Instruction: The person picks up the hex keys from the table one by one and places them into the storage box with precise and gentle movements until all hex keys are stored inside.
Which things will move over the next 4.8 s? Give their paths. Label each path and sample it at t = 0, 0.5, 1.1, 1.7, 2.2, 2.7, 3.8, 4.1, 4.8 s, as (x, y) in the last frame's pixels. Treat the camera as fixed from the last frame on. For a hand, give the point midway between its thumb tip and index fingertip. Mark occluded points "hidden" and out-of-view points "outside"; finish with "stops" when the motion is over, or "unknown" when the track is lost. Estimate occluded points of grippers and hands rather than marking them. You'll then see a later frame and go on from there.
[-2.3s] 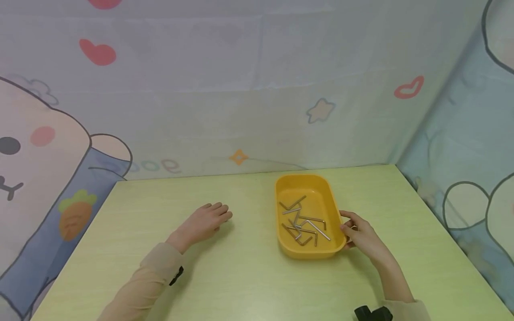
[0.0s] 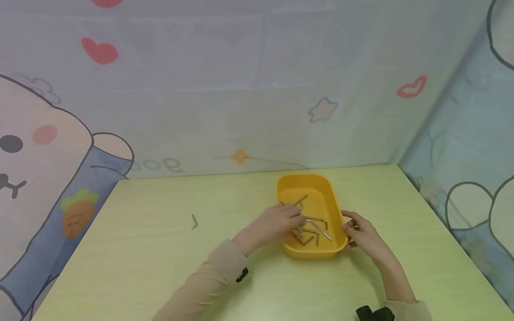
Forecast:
left hand: (296, 223) (299, 224) (300, 228) (299, 225) (295, 217) (285, 213) (247, 218) (235, 221) (209, 224)

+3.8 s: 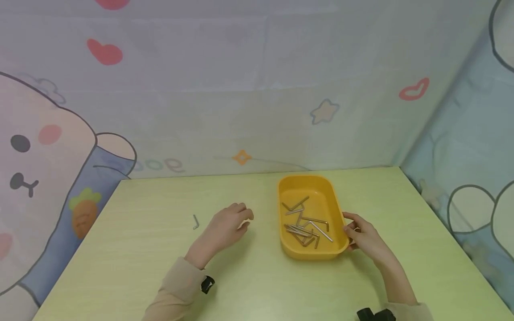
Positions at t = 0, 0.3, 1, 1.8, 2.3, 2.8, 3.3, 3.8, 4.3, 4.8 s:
small silver hex key: (197, 222) (197, 222) (197, 223) (197, 223) (198, 223) (205, 220) (213, 217) (221, 214) hidden hidden
left hand: (248, 219) (236, 221) (211, 224) (198, 222) (199, 221) (199, 219) (206, 216) (220, 213) (235, 211) (252, 208)

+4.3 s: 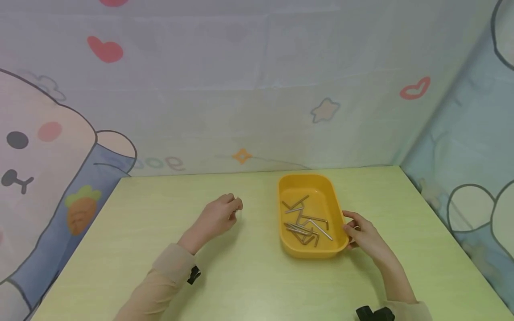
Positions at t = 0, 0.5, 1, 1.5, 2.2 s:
left hand: (235, 209) (252, 206) (272, 202) (285, 208) unknown

